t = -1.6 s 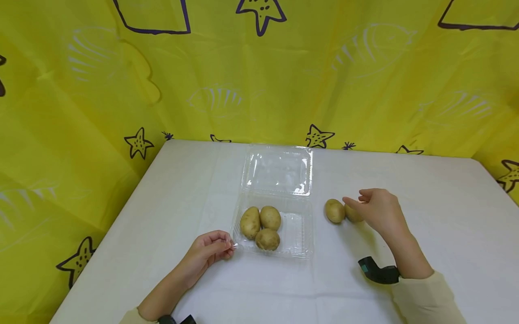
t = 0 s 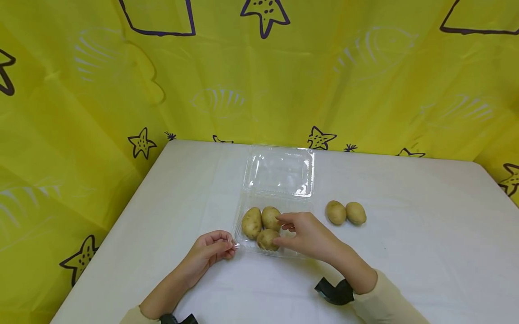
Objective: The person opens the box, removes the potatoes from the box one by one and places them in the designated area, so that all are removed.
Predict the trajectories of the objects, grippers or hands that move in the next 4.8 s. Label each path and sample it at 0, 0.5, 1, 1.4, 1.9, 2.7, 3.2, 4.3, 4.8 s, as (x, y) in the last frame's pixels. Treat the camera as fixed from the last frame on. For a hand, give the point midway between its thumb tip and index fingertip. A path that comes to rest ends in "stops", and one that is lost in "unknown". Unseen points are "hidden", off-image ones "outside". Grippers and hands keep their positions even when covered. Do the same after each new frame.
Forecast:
round brownish potato: (268, 239) (268, 239) (268, 239) (267, 238) (267, 238) (285, 228) (300, 219) (340, 205) (358, 201)
right hand: (278, 232) (279, 244) (275, 245) (272, 245) (271, 246) (284, 228) (300, 219) (342, 204) (361, 199)

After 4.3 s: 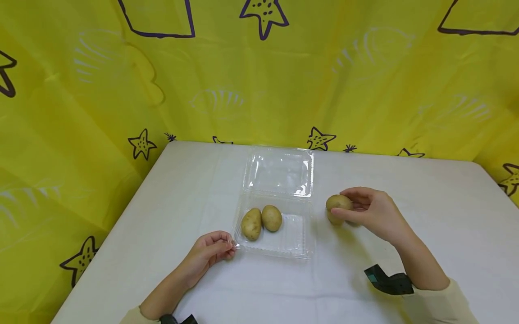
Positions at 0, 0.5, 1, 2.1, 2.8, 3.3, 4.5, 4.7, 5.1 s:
round brownish potato: (339, 205) (357, 201) (373, 202) (379, 209) (377, 210) (377, 212) (377, 217) stops
right hand: (341, 204) (360, 199) (378, 199) (383, 206) (380, 207) (379, 209) (379, 210) (379, 210) (382, 204)

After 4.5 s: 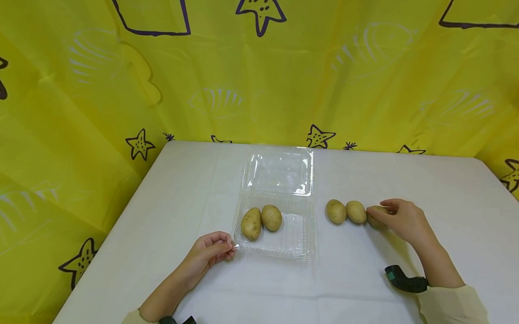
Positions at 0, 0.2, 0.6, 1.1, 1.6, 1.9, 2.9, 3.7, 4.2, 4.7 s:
oval yellow potato: (271, 218) (271, 218) (271, 218) (271, 218) (271, 218) (271, 218) (271, 218) (271, 220) (270, 220) (282, 217)
right hand: (380, 208) (380, 208) (382, 202) (364, 195) (327, 202) (309, 210) (277, 219) (270, 225) (271, 226) (281, 220)

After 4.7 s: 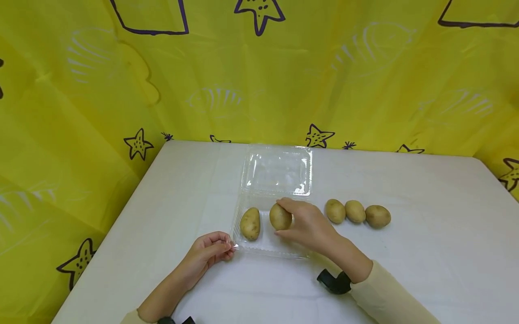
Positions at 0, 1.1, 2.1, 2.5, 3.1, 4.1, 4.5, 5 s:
oval yellow potato: (281, 217) (323, 217) (337, 234) (338, 237) (341, 238) stops
right hand: (280, 220) (323, 218) (337, 234) (338, 236) (341, 239) (340, 244) (341, 244) (323, 233)

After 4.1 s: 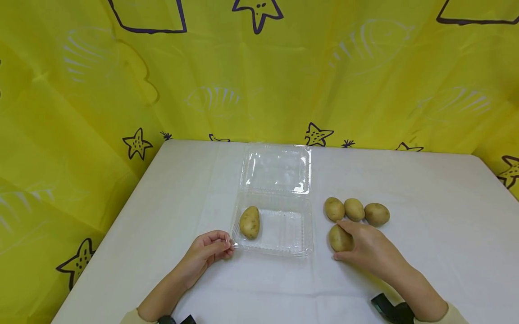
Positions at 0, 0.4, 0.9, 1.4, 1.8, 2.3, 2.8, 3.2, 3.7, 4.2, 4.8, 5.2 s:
large elongated potato: (250, 222) (250, 222) (250, 222) (250, 222) (250, 222) (250, 222) (250, 224) (248, 224) (247, 224) (247, 225) (265, 219) (280, 217)
right hand: (339, 242) (340, 242) (322, 231) (292, 223) (272, 222) (260, 222) (251, 224) (249, 228) (247, 230) (248, 228) (266, 220) (281, 217)

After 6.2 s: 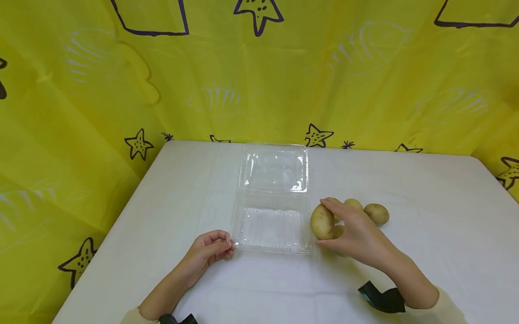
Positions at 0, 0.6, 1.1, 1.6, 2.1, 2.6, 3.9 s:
large elongated potato: (323, 222) (352, 233) (367, 236) (369, 240) stops
right hand: (323, 223) (352, 232) (367, 236) (368, 241) (366, 245) (366, 245) (385, 245)

